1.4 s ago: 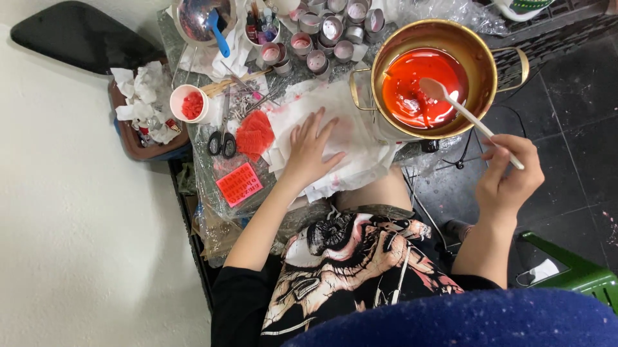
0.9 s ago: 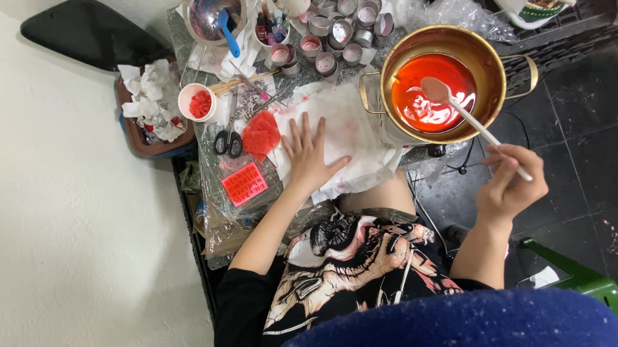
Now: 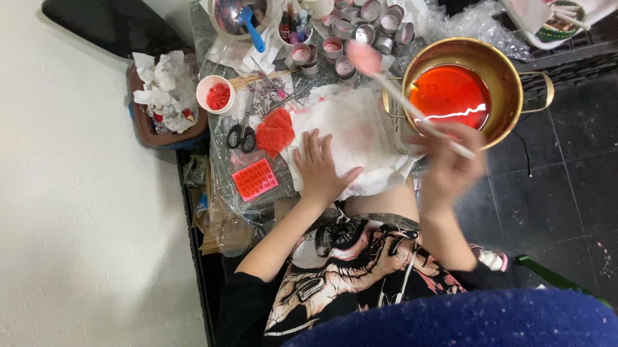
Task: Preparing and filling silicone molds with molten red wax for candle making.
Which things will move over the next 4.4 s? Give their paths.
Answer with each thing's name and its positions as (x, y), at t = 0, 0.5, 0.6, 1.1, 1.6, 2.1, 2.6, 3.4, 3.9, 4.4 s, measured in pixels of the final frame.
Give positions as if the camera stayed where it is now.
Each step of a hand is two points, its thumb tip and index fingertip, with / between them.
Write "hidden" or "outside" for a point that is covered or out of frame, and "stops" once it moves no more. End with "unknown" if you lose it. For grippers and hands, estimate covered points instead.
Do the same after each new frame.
white plastic spoon: (408, 104) (272, 27) stops
gold two-handled pot: (462, 93) (462, 93) (462, 93) (462, 93) (470, 86) (454, 80) (443, 92) (352, 131) (345, 138) (345, 138)
left hand: (360, 170)/(325, 136) (362, 175)/(326, 137) (362, 170)/(324, 133) (363, 164)/(324, 136) (366, 165)/(323, 136) (366, 168)/(320, 137) (366, 172)/(316, 137) (348, 196)/(274, 183) (318, 201)/(269, 178) (278, 155)/(266, 134)
right hand: (448, 132)/(441, 124) (272, 44)/(286, 15) (282, 88)/(302, 39) (393, 118)/(388, 93) (410, 134)/(403, 117) (449, 158)/(436, 157) (439, 170)/(425, 170) (380, 194)/(365, 201) (370, 216)/(359, 203) (369, 151)/(366, 137)

